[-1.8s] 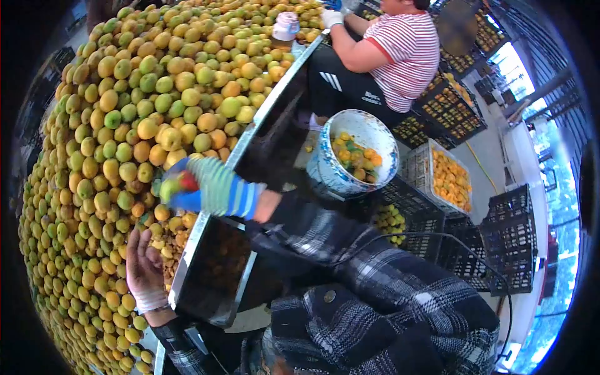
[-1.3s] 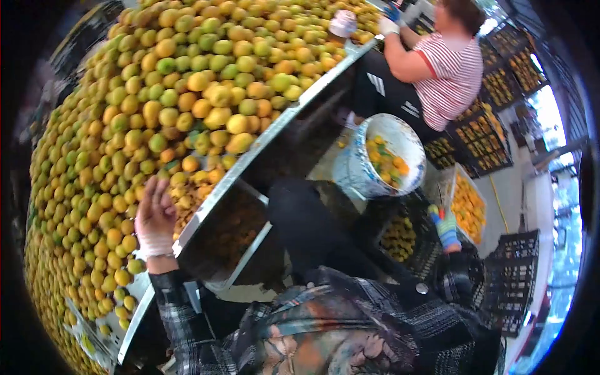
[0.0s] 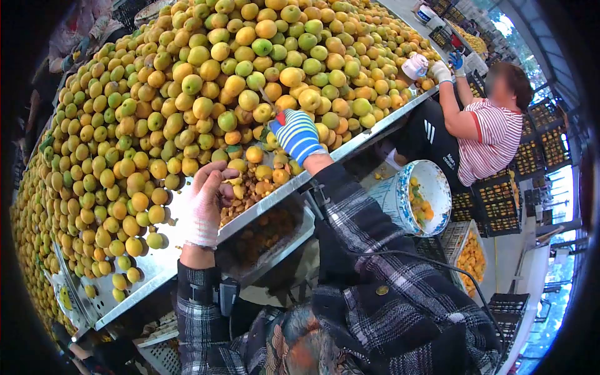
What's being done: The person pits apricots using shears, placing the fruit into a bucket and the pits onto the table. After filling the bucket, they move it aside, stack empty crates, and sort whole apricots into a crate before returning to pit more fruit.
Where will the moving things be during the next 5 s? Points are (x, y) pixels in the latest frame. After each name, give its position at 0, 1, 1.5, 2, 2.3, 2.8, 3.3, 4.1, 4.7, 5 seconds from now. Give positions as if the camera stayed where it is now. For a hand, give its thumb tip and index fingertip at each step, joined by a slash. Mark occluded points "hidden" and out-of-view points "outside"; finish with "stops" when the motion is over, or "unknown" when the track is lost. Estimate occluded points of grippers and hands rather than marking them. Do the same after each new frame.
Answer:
red-handled curved pitting knife: (277, 114) (452, 269) (440, 287) (441, 268) (435, 276) (431, 281) (436, 277) (451, 239) (443, 269) (440, 217)
green leaves: hidden hidden (280, 105) hidden hidden hidden (279, 113) (444, 243) hidden hidden
left hand: (213, 171)/(223, 163) (280, 125)/(287, 121) (270, 104)/(272, 102) (282, 123)/(284, 119) (276, 120)/(277, 117) (279, 122)/(279, 119) (271, 107)/(267, 108) (443, 242)/(450, 234) (415, 225)/(410, 222) (354, 229)/(349, 227)
right hand: (272, 123)/(283, 121) (442, 266)/(446, 267) (433, 284)/(436, 291) (435, 267)/(439, 273) (431, 275)/(433, 281) (427, 280)/(430, 286) (431, 276)/(433, 281) (448, 241)/(443, 233) (437, 274)/(445, 271) (435, 227)/(439, 218)

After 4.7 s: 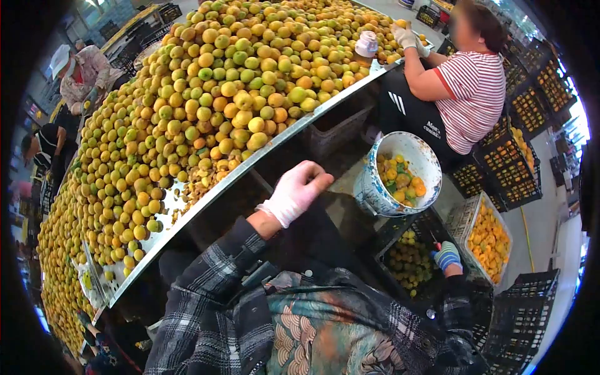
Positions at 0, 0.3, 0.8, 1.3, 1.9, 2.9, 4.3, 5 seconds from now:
red-handled curved pitting knife: (438, 247) (394, 179) (211, 148) (211, 149) (172, 143) (177, 156) (177, 159) (181, 161)
yellow apricot: hidden hidden (202, 164) (202, 164) (178, 159) (177, 170) (169, 161) (172, 159)
left hand: (327, 181)/(325, 180) (259, 189)/(259, 189) (177, 181)/(181, 183) (193, 168)/(198, 170) (161, 163)/(170, 155) (163, 163)/(171, 161) (149, 160)/(169, 151) (153, 156)/(171, 150)
right hand: (430, 254)/(441, 249) (389, 190)/(394, 181) (223, 151)/(216, 136) (219, 155)/(221, 141) (172, 150)/(179, 145) (174, 161)/(183, 161) (176, 165)/(184, 161) (181, 165)/(186, 160)

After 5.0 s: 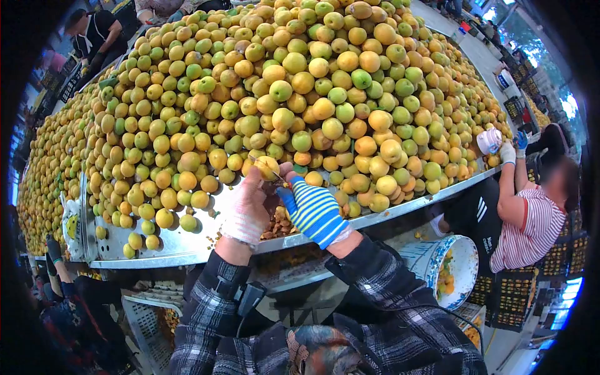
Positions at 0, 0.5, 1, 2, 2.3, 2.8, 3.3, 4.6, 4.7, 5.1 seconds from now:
red-handled curved pitting knife: (282, 182) (279, 184) (279, 192) (283, 193) (286, 194) (299, 169) (293, 190) (316, 155) (330, 155) (296, 180)
yellow apricot: (266, 169) (262, 172) (262, 174) (268, 177) (239, 170) (271, 190) (270, 191) (292, 183) (301, 187) (273, 177)
left hand: (253, 165)/(277, 162) (242, 167)/(257, 160) (267, 184)/(260, 168) (261, 172)/(262, 161) (226, 165)/(238, 157) (286, 193)/(283, 177) (270, 182)/(278, 180) (281, 198)/(285, 184) (286, 191)/(297, 183) (262, 177)/(265, 162)
right hand: (282, 191)/(289, 185) (278, 194)/(292, 193) (276, 200)/(282, 193) (275, 201)/(285, 201) (279, 205)/(292, 198) (286, 184)/(291, 174) (282, 210)/(288, 183) (298, 172)/(295, 170) (319, 161)/(310, 175) (280, 189)/(297, 178)

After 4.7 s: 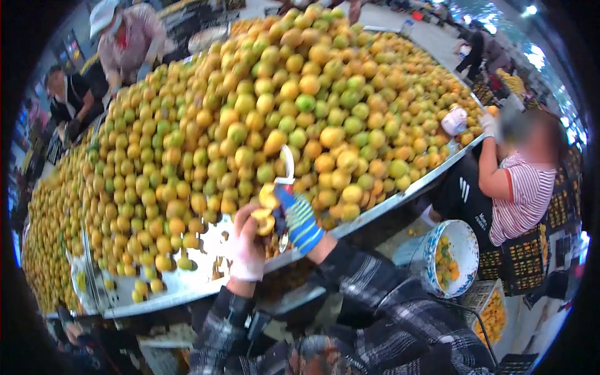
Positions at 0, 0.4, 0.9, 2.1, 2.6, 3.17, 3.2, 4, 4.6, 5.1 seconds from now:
red-handled curved pitting knife: (286, 180) (266, 209) (266, 200) (309, 176) (293, 192) (313, 178) (316, 174) (299, 166) (308, 168) (319, 166)
yellow apricot: (265, 214) (243, 210) (250, 218) (278, 236) (279, 239) (282, 234) (281, 233) (281, 241) (279, 234) (280, 228)
left hand: (252, 220)/(261, 211) (232, 212)/(235, 198) (241, 214)/(241, 207) (255, 215)/(279, 225) (256, 215)/(273, 232) (260, 211)/(282, 222) (258, 210)/(283, 222) (270, 226)/(275, 225) (264, 214)/(278, 221) (265, 215)/(274, 204)
right hand: (277, 188)/(273, 202) (253, 219)/(267, 207) (255, 205)/(259, 201) (283, 183)/(276, 182) (266, 197)/(270, 198) (292, 176)/(289, 192) (298, 170)/(293, 191) (290, 166)/(292, 190) (294, 162)/(297, 190) (305, 161)/(302, 178)

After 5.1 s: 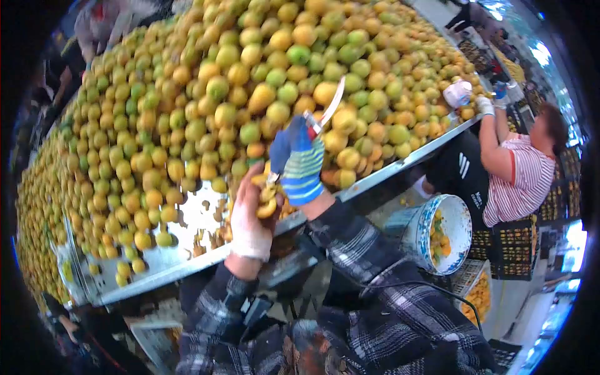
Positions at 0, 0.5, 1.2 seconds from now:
red-handled curved pitting knife: (314, 125) (306, 128) (304, 137)
left hand: (248, 184)/(259, 169) (240, 183)/(257, 177) (233, 185)/(256, 181)
right hand: (297, 118)/(293, 138) (287, 124)/(281, 148) (295, 125)/(293, 156)

